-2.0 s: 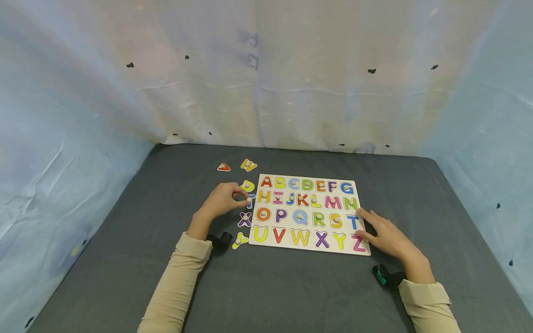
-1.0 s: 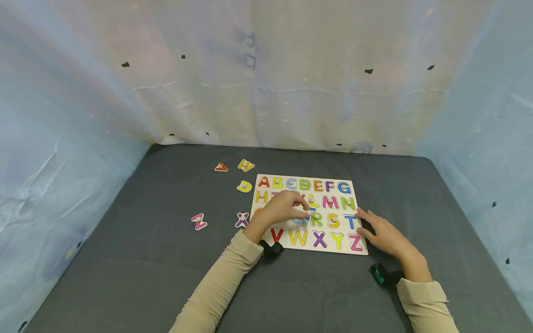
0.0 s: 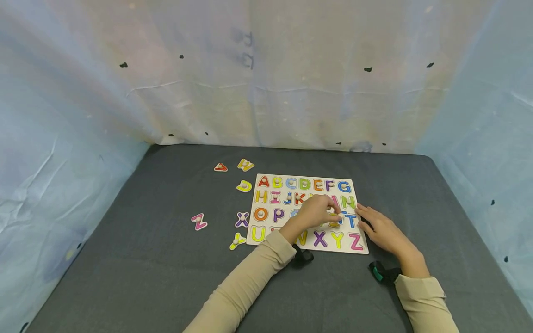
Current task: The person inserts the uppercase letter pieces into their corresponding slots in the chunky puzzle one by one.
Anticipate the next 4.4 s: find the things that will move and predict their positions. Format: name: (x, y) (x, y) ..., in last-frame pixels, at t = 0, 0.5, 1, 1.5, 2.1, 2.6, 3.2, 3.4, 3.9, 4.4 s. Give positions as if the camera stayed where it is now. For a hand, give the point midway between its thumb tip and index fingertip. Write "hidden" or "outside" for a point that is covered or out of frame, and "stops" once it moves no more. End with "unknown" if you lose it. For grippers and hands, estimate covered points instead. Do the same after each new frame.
left hand: (338, 218) (348, 221) (349, 222) (349, 222) (334, 217) (308, 207) (262, 183) (248, 180) (240, 184) (242, 185)
right hand: (354, 217) (355, 217) (354, 218) (353, 219) (343, 219) stops

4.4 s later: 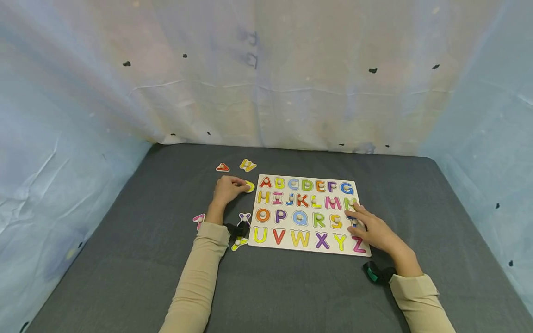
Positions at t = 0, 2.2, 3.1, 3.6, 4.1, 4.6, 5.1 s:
yellow letter U piece: (249, 187) (260, 235) stops
left hand: (244, 186) (256, 236) (251, 212) (231, 175) (220, 164) stops

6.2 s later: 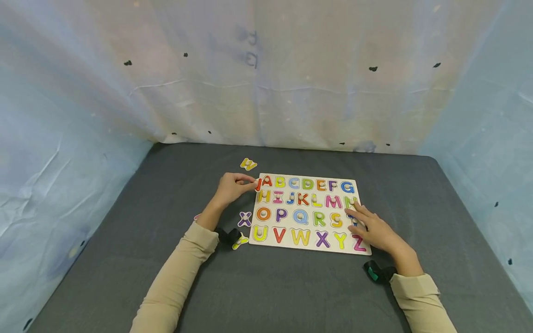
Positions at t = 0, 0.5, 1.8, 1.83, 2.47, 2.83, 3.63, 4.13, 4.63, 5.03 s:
red letter V piece: (257, 184) (271, 208) (278, 235) stops
left hand: (253, 184) (267, 208) (273, 231) (273, 230) (253, 191) (246, 177) (242, 165) stops

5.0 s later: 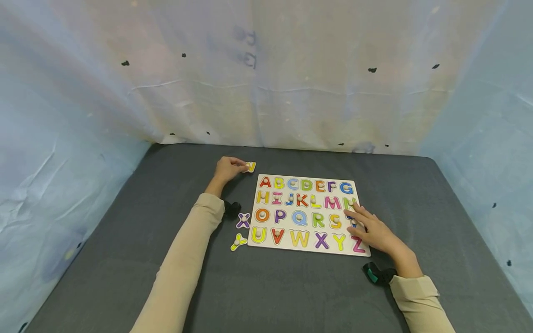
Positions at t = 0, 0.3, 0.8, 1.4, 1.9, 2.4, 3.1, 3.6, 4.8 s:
orange-yellow letter W piece: (250, 166) (253, 168) (266, 176) (282, 198) (297, 218) (304, 233) (301, 238) stops
left hand: (242, 166) (247, 168) (259, 175) (276, 198) (291, 219) (299, 233) (296, 242) (293, 238) (244, 217)

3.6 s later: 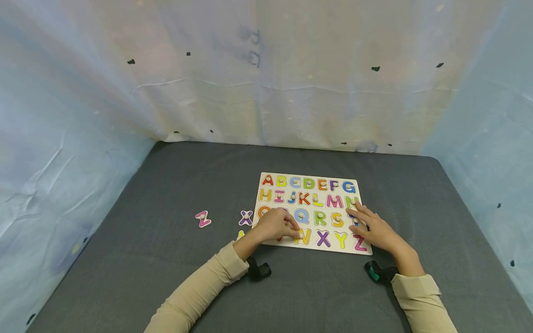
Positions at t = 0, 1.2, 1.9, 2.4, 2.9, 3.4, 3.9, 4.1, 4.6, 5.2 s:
purple letter X piece: (246, 217) (246, 217) (246, 218) (246, 217) (256, 216) (278, 219) (302, 225) (313, 230) (323, 238) (323, 239)
left hand: (295, 236) (247, 214) (242, 219) (242, 217) (252, 216) (274, 221) (299, 226) (310, 232) (320, 238) (321, 239)

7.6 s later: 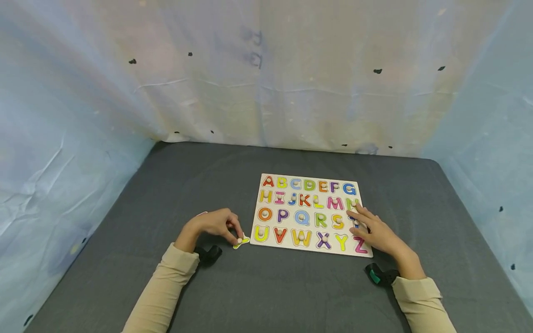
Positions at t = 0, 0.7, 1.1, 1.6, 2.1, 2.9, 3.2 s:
yellow letter Y piece: (242, 241) (248, 239) (270, 237) (300, 237) (326, 239) (343, 242) (344, 243)
left hand: (234, 244) (242, 241) (266, 238) (296, 238) (323, 242) (340, 244) (342, 244)

